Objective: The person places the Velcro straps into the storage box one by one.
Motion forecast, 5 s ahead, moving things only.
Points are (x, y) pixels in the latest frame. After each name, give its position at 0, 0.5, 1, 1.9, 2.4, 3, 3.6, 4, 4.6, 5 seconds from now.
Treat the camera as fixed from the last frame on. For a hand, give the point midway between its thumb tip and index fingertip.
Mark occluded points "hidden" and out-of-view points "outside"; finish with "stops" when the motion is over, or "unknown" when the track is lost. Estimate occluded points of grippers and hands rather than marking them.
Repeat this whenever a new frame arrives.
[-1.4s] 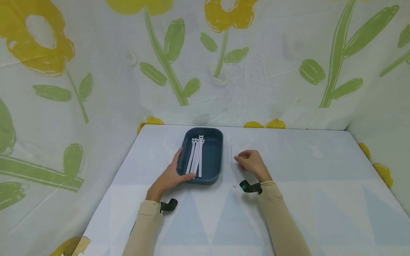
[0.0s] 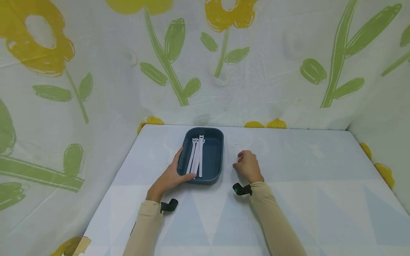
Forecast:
white Velcro strap: (236, 164) (237, 164) (237, 165) (236, 165) (236, 164) (236, 163) (235, 165) (236, 163) (235, 155) (232, 152)
right hand: (236, 162) (238, 161) (239, 162) (237, 165) (236, 165) (235, 163) (235, 160) (235, 158) (234, 152) (232, 148)

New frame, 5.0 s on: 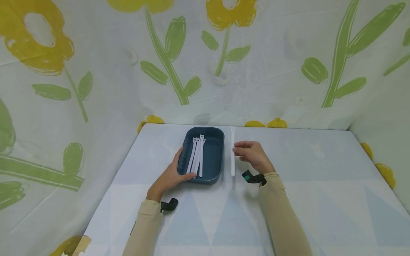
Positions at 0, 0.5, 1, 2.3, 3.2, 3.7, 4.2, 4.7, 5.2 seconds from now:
white Velcro strap: (233, 151) (228, 148) (224, 146) (213, 145) (211, 147) (211, 154) (208, 159) stops
right hand: (233, 147) (228, 143) (224, 142) (213, 141) (211, 142) (211, 142) (211, 142) (212, 140) (217, 135)

